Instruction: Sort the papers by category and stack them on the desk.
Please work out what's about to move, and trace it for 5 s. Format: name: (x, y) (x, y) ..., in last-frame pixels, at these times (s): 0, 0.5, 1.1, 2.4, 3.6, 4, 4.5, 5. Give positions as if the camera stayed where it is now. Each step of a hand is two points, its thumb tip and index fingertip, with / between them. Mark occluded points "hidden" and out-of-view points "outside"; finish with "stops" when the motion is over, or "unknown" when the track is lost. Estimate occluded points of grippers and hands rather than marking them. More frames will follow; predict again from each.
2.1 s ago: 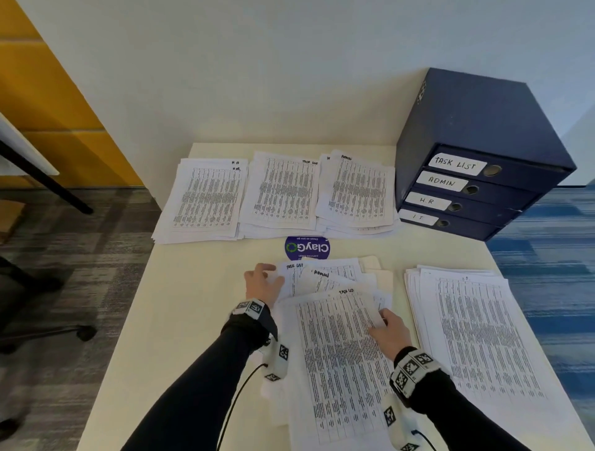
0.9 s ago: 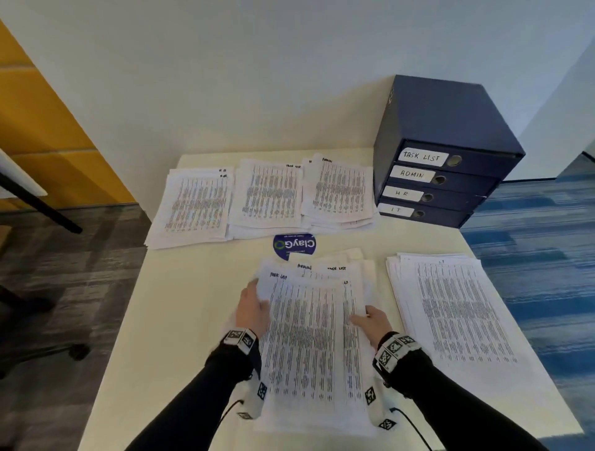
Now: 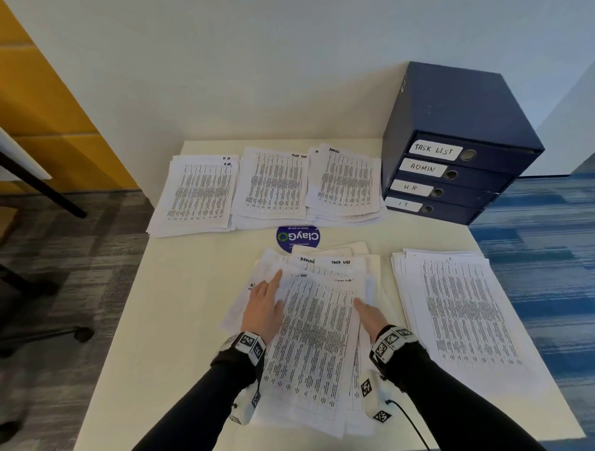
bunch of Task List sheets: (314, 344) (314, 347) (315, 351) (310, 353) (279, 343) (282, 336) (295, 332) (302, 280)
Task List sheet: (310, 344) (313, 347) (312, 351) (310, 354) (279, 345) (282, 336) (251, 336) hidden
Task List sheet: (337, 267) (337, 267) (337, 267) (337, 267) (333, 265) (341, 204) (313, 328) (301, 282)
left hand: (280, 298)/(277, 271) (275, 299)/(268, 305) (277, 309)/(274, 286) (282, 282)/(281, 286) (241, 305)/(238, 288) (246, 292)/(240, 278) (231, 261)/(239, 272) (270, 244)/(266, 227)
right hand: (353, 299)/(354, 309) (358, 302)/(354, 315) (354, 310)/(351, 315) (343, 308)/(346, 307) (346, 272)/(351, 270) (398, 165)/(400, 162) (347, 259)/(354, 252) (327, 254)/(333, 248)

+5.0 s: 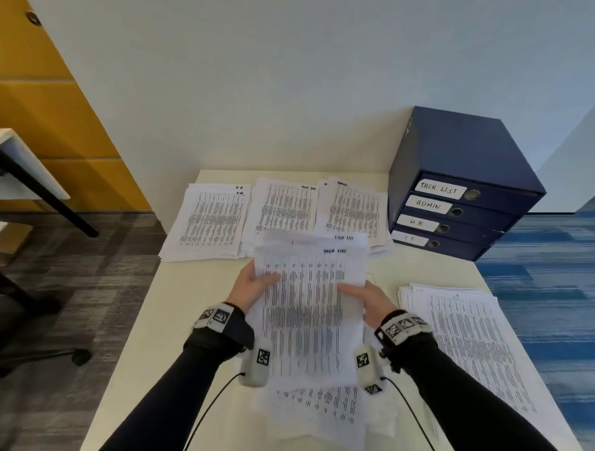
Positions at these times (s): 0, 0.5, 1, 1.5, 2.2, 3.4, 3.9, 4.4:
bunch of Task List sheets: (310, 312) (312, 250) (305, 239) (280, 215) (280, 220) stops
Task List sheet: (310, 314) (311, 249) (303, 235) (278, 211) (279, 218) hidden hidden hidden
Admin sheet: (321, 409) (321, 409) (321, 409) (321, 409) (320, 353) (349, 377) (336, 291) (332, 260)
few I.T. sheets: hidden hidden hidden (262, 291) (262, 291) (277, 335) (323, 365) (323, 365)
left hand: (279, 274)/(276, 257) (282, 243)/(263, 225) (271, 274)/(268, 266) (246, 237)/(239, 229) (290, 311)/(282, 312) (248, 333)/(238, 339) (278, 261)/(273, 263) (296, 268)/(293, 271)
right hand: (335, 287)/(340, 280) (332, 241)/(353, 230) (327, 285)/(334, 274) (306, 242)/(306, 239) (341, 338)/(349, 323) (377, 339)/(378, 329) (368, 276)/(366, 269) (350, 276)/(360, 280)

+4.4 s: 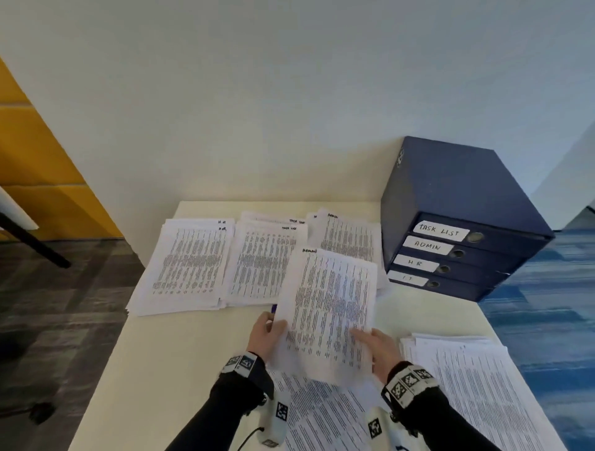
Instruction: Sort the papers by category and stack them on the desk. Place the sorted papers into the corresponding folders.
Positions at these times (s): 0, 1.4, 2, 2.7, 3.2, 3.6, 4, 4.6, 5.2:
Admin sheet: (325, 312) (343, 254) stops
few I.T. sheets: (321, 414) (300, 405) (316, 424) (316, 419) (323, 406) (436, 401) (433, 408) (436, 414) (434, 404)
stack of I.T. papers: (474, 395) (474, 395) (474, 395) (474, 395) (474, 395) (474, 395) (462, 421) (455, 421) (451, 412)
left hand: (284, 322)/(281, 326) (251, 360)/(253, 354) (255, 375)/(257, 368) (251, 355)/(250, 358) (287, 383)/(270, 365) (407, 376)/(379, 347) unknown
right hand: (346, 331)/(357, 332) (336, 395)/(345, 374) (333, 371)/(339, 365) (338, 365)/(349, 350) (378, 406)/(382, 387) (493, 379)/(511, 371) (525, 411)/(551, 408) (497, 418)/(517, 421) (518, 430)/(510, 406)

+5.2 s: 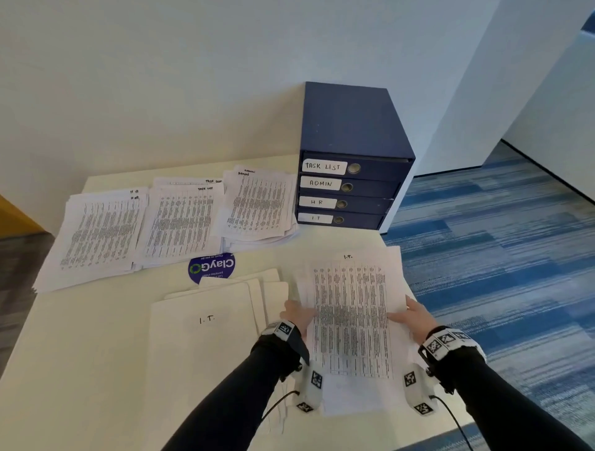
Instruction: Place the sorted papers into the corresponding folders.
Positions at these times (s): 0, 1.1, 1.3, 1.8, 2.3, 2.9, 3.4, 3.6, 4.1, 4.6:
stack of I.T. papers: (351, 321) (356, 268) (357, 267) (356, 266) (364, 259) (383, 267) (378, 274) (380, 272) (376, 274) (399, 246)
left hand: (315, 312)/(295, 305) (328, 227)/(303, 216) (312, 208)/(301, 211) (325, 239)/(292, 224) (325, 235)/(320, 219) (328, 232)/(312, 224) (323, 219)/(295, 218) (322, 218)/(316, 225) (398, 276)/(383, 256) (360, 216)/(357, 201)
right hand: (388, 319)/(388, 304) (386, 240)/(423, 209) (391, 239)/(398, 207) (381, 252)/(383, 242) (398, 237)/(412, 218) (416, 270)/(419, 259) (417, 276)/(445, 251) (418, 279)/(415, 254) (422, 277)/(413, 267) (405, 278)/(436, 272)

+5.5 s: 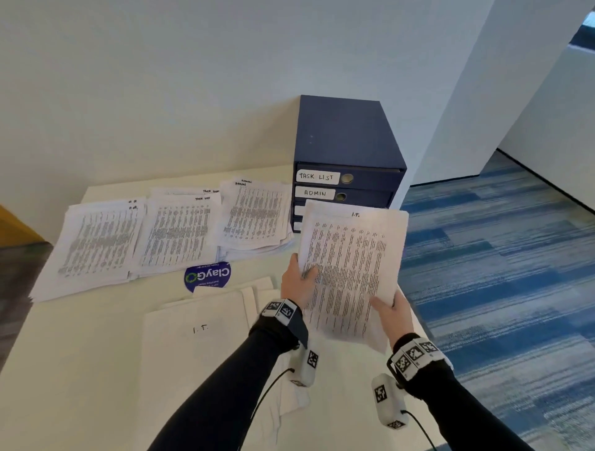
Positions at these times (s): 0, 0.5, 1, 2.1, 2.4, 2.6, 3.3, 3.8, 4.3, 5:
stack of I.T. papers: (349, 272) (322, 330) (319, 305) hidden hidden hidden hidden hidden hidden hidden
manila folder labeled I.T.: (195, 363) (195, 363) (179, 387) (204, 374) (205, 372) (189, 367) (108, 404) (126, 393) (139, 373) (139, 373)
manila folder labeled H.R.: hidden hidden hidden hidden hidden hidden (210, 383) (230, 360) (236, 344) (236, 344)
left hand: (316, 267)/(309, 257) (249, 334)/(208, 319) (234, 329)/(222, 326) (152, 376)/(150, 365) (163, 371)/(157, 362) (145, 371)/(140, 353) (39, 414)/(26, 399) (50, 408)/(41, 394) (118, 333)/(108, 317) (111, 277)/(107, 274)
right hand: (372, 299)/(373, 286) (356, 344)/(357, 330) (343, 326)/(349, 310) (253, 360)/(251, 351) (249, 343)/(251, 350) (221, 338)/(237, 354) (184, 377)/(206, 342) (224, 338)/(235, 326) (221, 326)/(237, 299) (165, 269)/(172, 261)

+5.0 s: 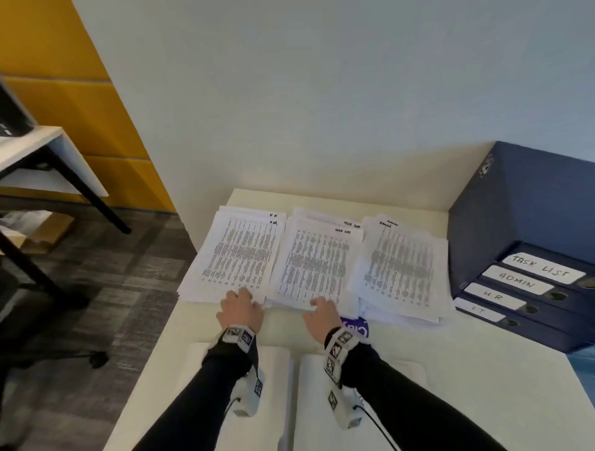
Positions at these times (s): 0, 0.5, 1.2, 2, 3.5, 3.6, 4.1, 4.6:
stack of H.R. papers: (237, 254) (240, 256) (241, 257) (215, 226) (278, 286) (278, 284) (317, 279) (319, 275)
stray printed I.T. sheet: hidden hidden hidden hidden (227, 253) (220, 248) (205, 232) (239, 258)
left hand: (253, 301)/(248, 295) (223, 278)/(193, 263) (211, 271)/(190, 268) (172, 253)/(166, 235) (199, 275)/(194, 270) (189, 270)/(189, 266) (171, 271)/(170, 269) (216, 279)/(193, 269)
right hand: (307, 311)/(311, 301) (268, 286)/(276, 287) (264, 280)/(278, 289) (283, 262)/(289, 271) (306, 314)/(314, 297) (306, 312)/(313, 296) (345, 318)/(355, 300) (347, 312)/(353, 297)

